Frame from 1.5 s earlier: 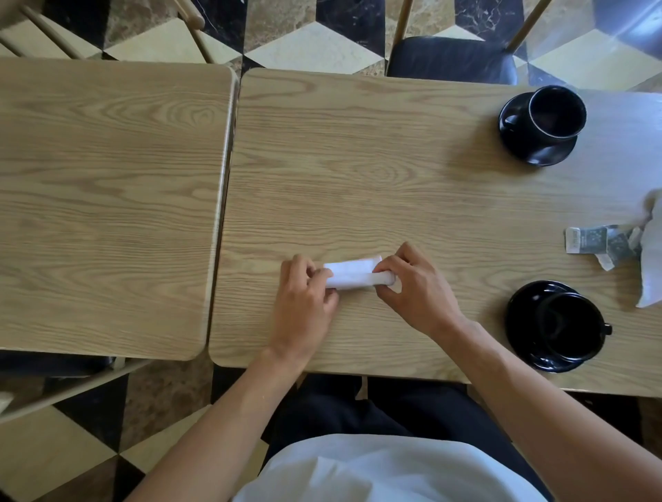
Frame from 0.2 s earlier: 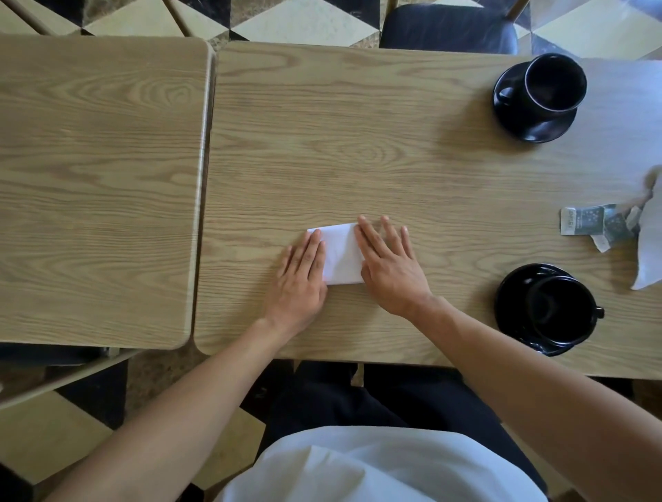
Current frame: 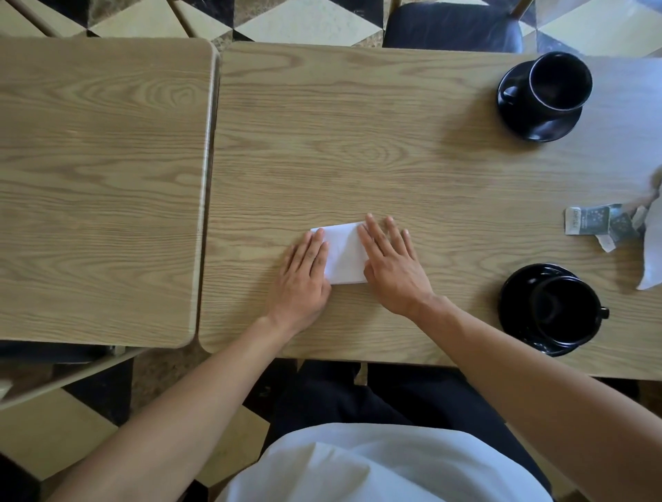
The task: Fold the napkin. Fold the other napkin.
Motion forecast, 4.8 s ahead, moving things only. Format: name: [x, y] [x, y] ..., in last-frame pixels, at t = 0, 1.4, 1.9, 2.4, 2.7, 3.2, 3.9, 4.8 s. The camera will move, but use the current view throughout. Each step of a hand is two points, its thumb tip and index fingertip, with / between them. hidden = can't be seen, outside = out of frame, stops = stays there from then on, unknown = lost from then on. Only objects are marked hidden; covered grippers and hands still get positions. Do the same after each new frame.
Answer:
white cloth napkin: [344, 253] [442, 100] [435, 102] stops
white cloth napkin: [654, 240] [654, 240] [654, 240] [654, 240] [654, 240] [654, 240] [648, 226] outside
left hand: [320, 276]/[317, 242] [415, 115]/[419, 85] [422, 136]/[409, 109] [435, 189]/[424, 159] [499, 227]/[487, 203] [624, 269]/[603, 259] outside/[660, 272] outside
right hand: [374, 262]/[369, 227] [470, 114]/[475, 101] [464, 126]/[468, 103] [486, 203]/[500, 185] [586, 258]/[601, 243] outside outside outside

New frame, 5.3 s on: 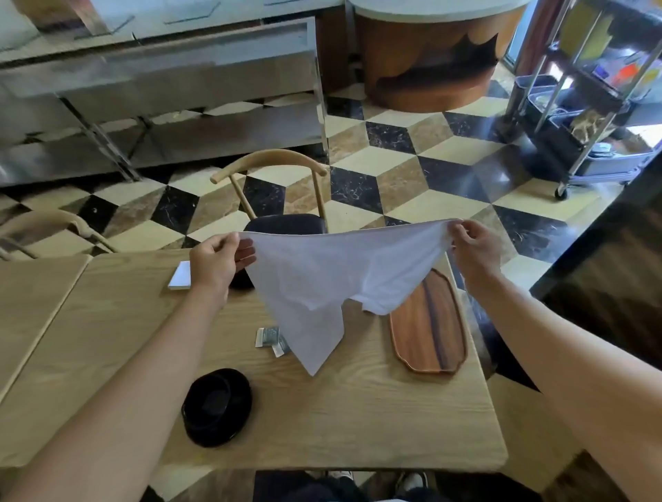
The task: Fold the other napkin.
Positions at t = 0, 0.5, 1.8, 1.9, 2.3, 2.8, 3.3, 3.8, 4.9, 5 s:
white cloth napkin: [336, 274] [330, 172] [361, 328] [361, 329] [363, 326] [365, 327] [361, 319] stops
left hand: [236, 237]/[245, 239] [175, 106]/[185, 121] [271, 311]/[269, 322] [274, 303]/[274, 311] [282, 289]/[282, 294] [287, 291]/[285, 293] [307, 328]/[301, 311] [307, 386]/[294, 353] [322, 365]/[312, 352] [350, 353]/[347, 343]
right hand: [455, 224]/[447, 224] [457, 80]/[450, 84] [444, 305]/[441, 309] [440, 296]/[438, 298] [432, 279]/[432, 282] [431, 278]/[433, 280] [354, 316]/[358, 300] [323, 380]/[329, 351] [448, 346]/[458, 341] [444, 345]/[457, 341]

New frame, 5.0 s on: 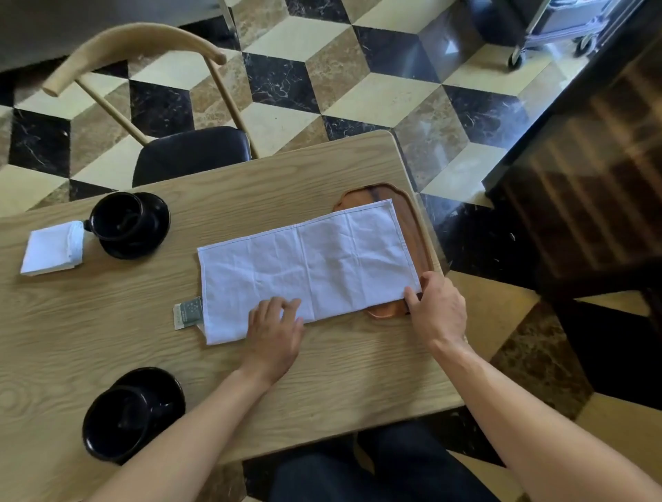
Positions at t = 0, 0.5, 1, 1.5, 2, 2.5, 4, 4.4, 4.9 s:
white cloth napkin: [306, 273] [314, 265] [298, 272] [270, 271] [263, 284] [259, 282] stops
left hand: [298, 320]/[293, 305] [392, 256]/[402, 259] [356, 192]/[358, 196] [226, 228]/[232, 227] [204, 255]/[209, 245] [209, 277]/[212, 260] [228, 344]/[221, 336] [203, 344]/[207, 350] [199, 340]/[204, 350]
right hand: [410, 287]/[424, 277] [414, 288]/[415, 289] [383, 283]/[387, 282] [249, 321]/[244, 315] [227, 341]/[220, 336] [237, 328]/[232, 314] [291, 302]/[288, 288] [311, 322]/[305, 311] [312, 316]/[317, 320]

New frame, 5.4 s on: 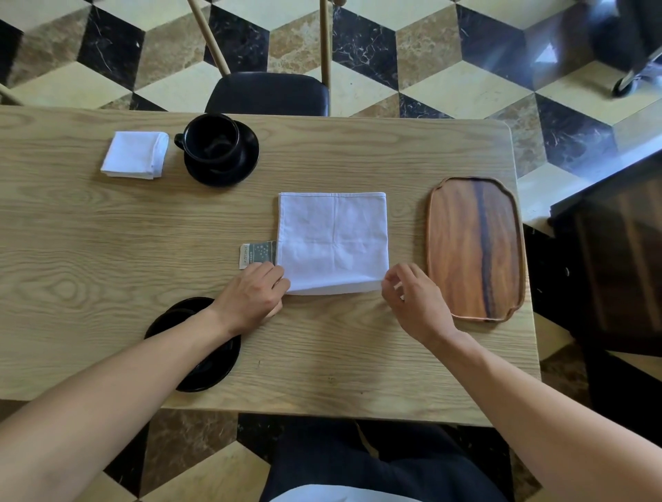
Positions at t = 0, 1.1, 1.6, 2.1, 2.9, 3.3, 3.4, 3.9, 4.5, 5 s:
white cloth napkin: [332, 243] [339, 237] [335, 222] [335, 219] [335, 218] [336, 219] [335, 219] [339, 222] [387, 262] [385, 256]
left hand: [268, 288]/[271, 290] [276, 278]/[285, 266] [284, 231]/[283, 240] [285, 207]/[281, 220] [329, 224]/[323, 196] [336, 230]/[325, 196] [337, 231]/[325, 196] [339, 268]/[347, 249] [349, 304]/[369, 276] [363, 287]/[365, 276]
right hand: [384, 282]/[387, 286] [392, 279]/[391, 268] [384, 236]/[388, 240] [389, 209]/[390, 222] [338, 218]/[342, 194] [340, 218]/[348, 190] [342, 219]/[351, 189] [373, 214]/[375, 209] [407, 296]/[414, 269] [408, 303]/[400, 272]

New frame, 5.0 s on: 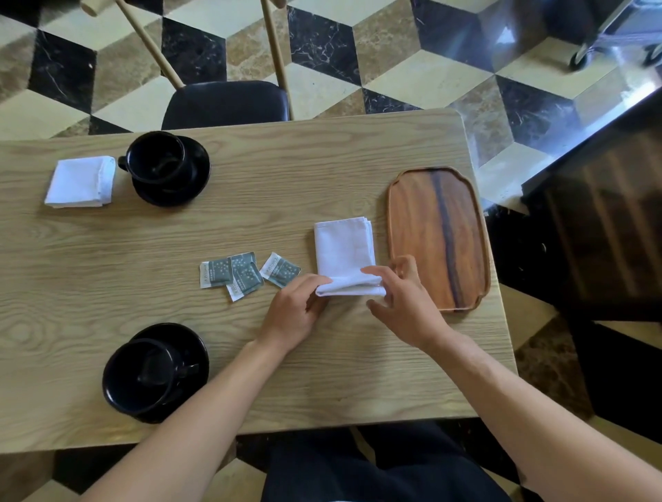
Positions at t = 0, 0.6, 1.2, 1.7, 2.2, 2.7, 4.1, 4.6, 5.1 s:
white cloth napkin: [346, 259] [342, 247] [341, 246] [343, 247] [344, 248] [346, 249] [349, 243] [349, 245] [349, 261]
left hand: [327, 293]/[328, 282] [320, 238]/[311, 250] [319, 232]/[311, 244] [317, 227]/[309, 241] [321, 228]/[311, 241] [330, 228]/[311, 241] [341, 247]/[340, 214] [326, 256]/[323, 240] [342, 263]/[340, 265]
right hand: [375, 304]/[364, 274] [363, 233]/[375, 249] [360, 228]/[365, 231] [378, 226]/[357, 210] [370, 220]/[367, 222] [368, 222]/[372, 223] [343, 245]/[361, 218] [370, 259]/[376, 235] [367, 268]/[372, 247]

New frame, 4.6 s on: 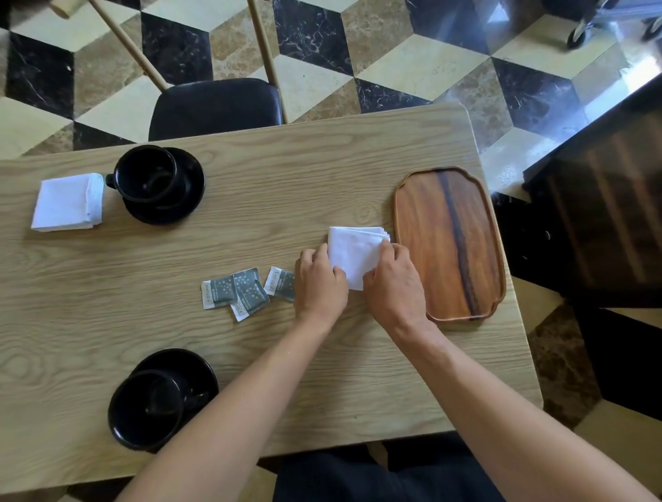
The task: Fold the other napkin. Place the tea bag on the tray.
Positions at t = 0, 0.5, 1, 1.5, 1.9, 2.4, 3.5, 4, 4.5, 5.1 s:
white cloth napkin: [357, 256] [358, 273] [328, 349] [292, 382] [291, 376] [294, 371] [297, 380] stops
green and white tea bag: [219, 292] [219, 292] [219, 292] [219, 292] [219, 292] [219, 292] [225, 290] [263, 300] [451, 337] outside
green and white tea bag: [281, 284] [281, 284] [281, 284] [281, 284] [281, 284] [281, 284] [285, 283] [325, 305] [536, 362] outside
left hand: [333, 268]/[329, 251] [352, 278]/[350, 279] [307, 340]/[308, 338] [267, 367]/[267, 369] [278, 388]/[249, 353] [289, 400]/[272, 359] [215, 297]/[220, 284] [253, 302]/[245, 292] [448, 351]/[455, 340] outside
right hand: [380, 270]/[385, 244] [377, 281]/[381, 257] [349, 339]/[344, 326] [312, 373]/[311, 363] [314, 370]/[322, 340] [311, 391]/[304, 346] [288, 293]/[298, 278] [328, 308]/[333, 302] [540, 364]/[538, 358] outside

